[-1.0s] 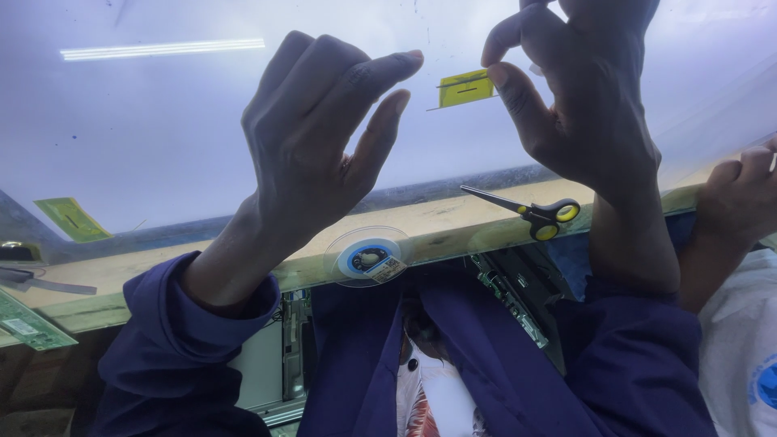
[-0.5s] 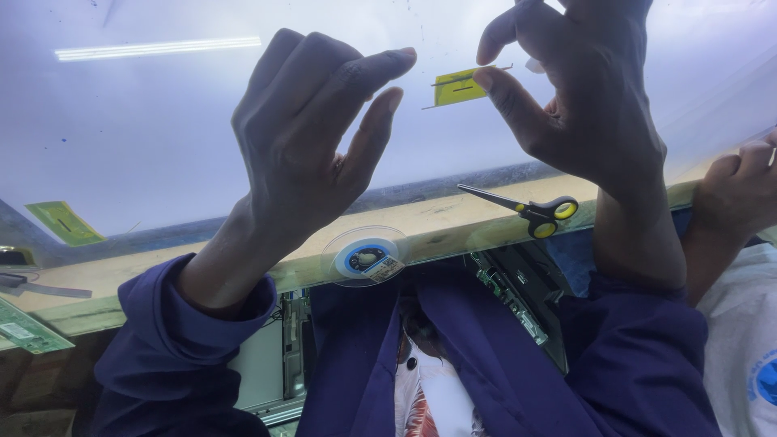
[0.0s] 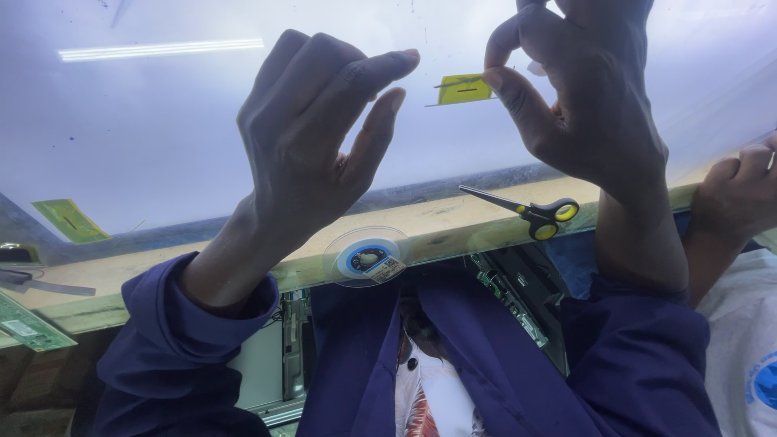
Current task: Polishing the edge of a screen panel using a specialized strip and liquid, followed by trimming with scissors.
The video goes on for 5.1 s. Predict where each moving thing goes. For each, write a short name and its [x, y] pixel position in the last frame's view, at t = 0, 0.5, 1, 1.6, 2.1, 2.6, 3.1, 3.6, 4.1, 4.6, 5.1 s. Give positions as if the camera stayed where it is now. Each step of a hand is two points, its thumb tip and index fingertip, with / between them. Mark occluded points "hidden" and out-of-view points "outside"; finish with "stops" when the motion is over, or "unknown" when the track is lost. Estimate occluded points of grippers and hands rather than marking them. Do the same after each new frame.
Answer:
yellow rectangular film piece: [465, 89] [492, 144] [461, 150] [424, 157] [431, 134] stops
clear tape spool with blue hub: [367, 257] [367, 257] [367, 257] [367, 257] [367, 257] [367, 257] [367, 257] [367, 257] [367, 257] [380, 269] [506, 284]
left hand: [394, 82]/[407, 64] [406, 97]/[417, 82] [389, 210]/[418, 194] [411, 143]/[399, 147] [436, 140]/[405, 127] [422, 103]/[410, 104] [419, 99]/[408, 101] [392, 80]/[393, 86] [406, 61]/[401, 52] [273, 390]/[297, 343] [476, 256]/[473, 253]
right hand: [489, 65]/[501, 69] [517, 116]/[528, 119] [423, 187]/[411, 201] [492, 193]/[479, 190] [530, 164]/[521, 166] [536, 158]/[531, 160] [537, 154]/[532, 159] [550, 146]/[544, 147] [363, 361]/[376, 291] [358, 354]/[389, 261] [468, 349]/[591, 309]

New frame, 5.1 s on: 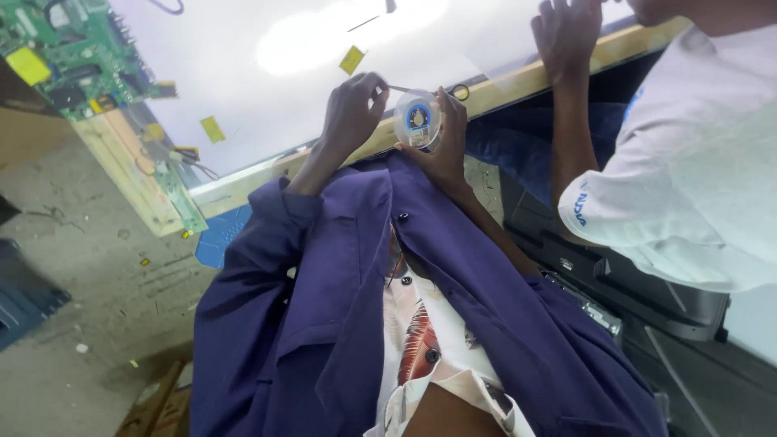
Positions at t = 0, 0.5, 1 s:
clear tape spool with blue hub: [418, 119] [484, 134] [473, 115]
left hand: [383, 92]/[385, 96] [493, 41]/[473, 33] [454, 30]/[456, 28]
right hand: [396, 146]/[441, 91] [460, 147]/[520, 118] [450, 135]/[516, 93]

